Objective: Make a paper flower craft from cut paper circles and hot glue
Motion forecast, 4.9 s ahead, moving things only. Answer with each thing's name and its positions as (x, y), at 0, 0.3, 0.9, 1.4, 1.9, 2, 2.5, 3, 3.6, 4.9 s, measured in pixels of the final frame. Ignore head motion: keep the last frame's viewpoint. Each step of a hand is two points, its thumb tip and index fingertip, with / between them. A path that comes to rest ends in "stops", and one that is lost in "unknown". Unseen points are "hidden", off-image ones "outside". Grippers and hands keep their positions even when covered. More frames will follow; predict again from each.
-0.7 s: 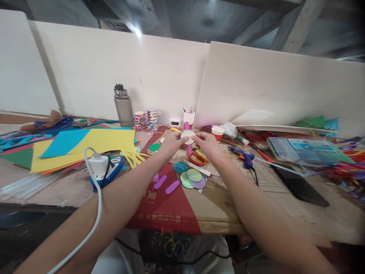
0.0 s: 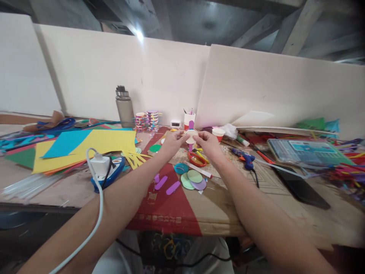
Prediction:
white paper cup base with purple petals: (191, 137) (190, 139) (188, 135) (187, 139) (190, 135) (190, 136) (190, 137) (190, 137) (186, 138) (174, 154)
left hand: (194, 136)/(193, 136) (188, 130)/(192, 136) (183, 124)/(193, 129) (180, 123)/(197, 135) (193, 134)/(193, 133) (195, 135)/(194, 135) (195, 136)/(193, 138) (195, 137)/(190, 139) (188, 136)/(184, 134) (176, 147)/(171, 150)
right hand: (192, 136)/(194, 138) (191, 137)/(195, 135) (187, 140)/(188, 126) (183, 144)/(190, 133) (190, 137)/(195, 129) (191, 136)/(194, 132) (192, 137)/(196, 136) (192, 138)/(193, 139) (187, 142)/(187, 139) (191, 143)/(190, 143)

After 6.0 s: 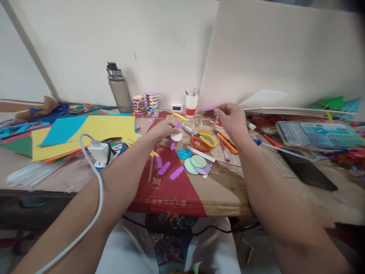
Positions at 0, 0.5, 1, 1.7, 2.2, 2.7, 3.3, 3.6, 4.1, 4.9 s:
white paper cup base with purple petals: (176, 136) (178, 127) (182, 125) (192, 131) (192, 129) (192, 128) (191, 126) stops
white pen with red tip: (225, 151) (225, 151) (233, 120) (223, 122) (218, 126) (223, 124) (224, 121) stops
left hand: (181, 134)/(178, 132) (185, 122)/(180, 122) (186, 119)/(183, 119) (200, 125)/(197, 119) (200, 122)/(195, 117) (201, 122)/(196, 115) (198, 122)/(190, 116) (195, 119)/(188, 114) (194, 117)/(185, 115) (195, 119)/(188, 111)
right hand: (214, 113)/(212, 114) (223, 145)/(218, 146) (219, 125)/(220, 127) (204, 115)/(204, 114) (200, 119)/(200, 117) (203, 117)/(202, 117) stops

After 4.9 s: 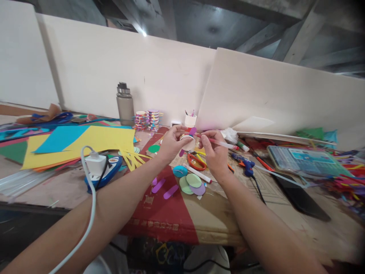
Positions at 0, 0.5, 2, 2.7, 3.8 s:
white paper cup base with purple petals: (188, 142) (191, 145) (191, 148) stops
white pen with red tip: (222, 144) (217, 148) (213, 148) stops
left hand: (194, 139)/(188, 131) (195, 141)/(197, 135) (197, 144)/(200, 136) stops

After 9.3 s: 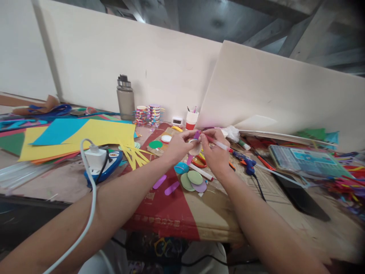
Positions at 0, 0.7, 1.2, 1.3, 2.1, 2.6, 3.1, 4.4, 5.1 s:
white paper cup base with purple petals: (195, 146) (195, 146) (195, 146) (195, 146) (195, 146) (195, 146) (195, 146) (173, 130) (162, 123)
white pen with red tip: (220, 145) (222, 144) (220, 145) (220, 145) (221, 144) (222, 144) (222, 143) (216, 148) (214, 159)
left hand: (201, 142)/(204, 134) (201, 142)/(204, 134) (201, 142)/(204, 133) (201, 142)/(204, 133) (201, 142)/(204, 133) (202, 141)/(204, 133) (202, 141)/(204, 134) (178, 123)/(173, 122) (163, 119)/(161, 116)
right hand: (203, 135)/(203, 136) (203, 134)/(204, 135) (203, 135)/(202, 136) (203, 135)/(202, 137) (204, 134)/(204, 136) (204, 134)/(205, 136) (205, 134)/(205, 135) (215, 148)/(209, 144) (182, 157)/(179, 158)

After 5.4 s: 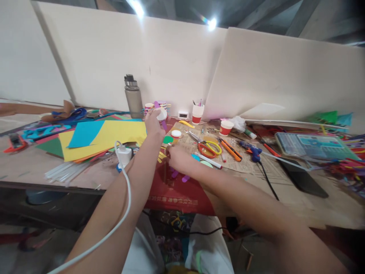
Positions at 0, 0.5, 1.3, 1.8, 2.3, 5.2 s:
white paper cup base with purple petals: (161, 114) (169, 115) (188, 137) (186, 146) (186, 146) hidden
yellow paper strip: (164, 155) (170, 148) (211, 122) (205, 125) (202, 126) hidden
left hand: (163, 110)/(157, 109) (171, 110)/(165, 109) (189, 135)/(186, 133) (185, 136)/(179, 142) (186, 128)/(180, 137) (227, 156)/(235, 154)
right hand: (166, 159)/(167, 156) (176, 148)/(176, 149) (214, 121)/(216, 125) (207, 126)/(210, 129) (205, 127)/(207, 130) (171, 147)/(172, 151)

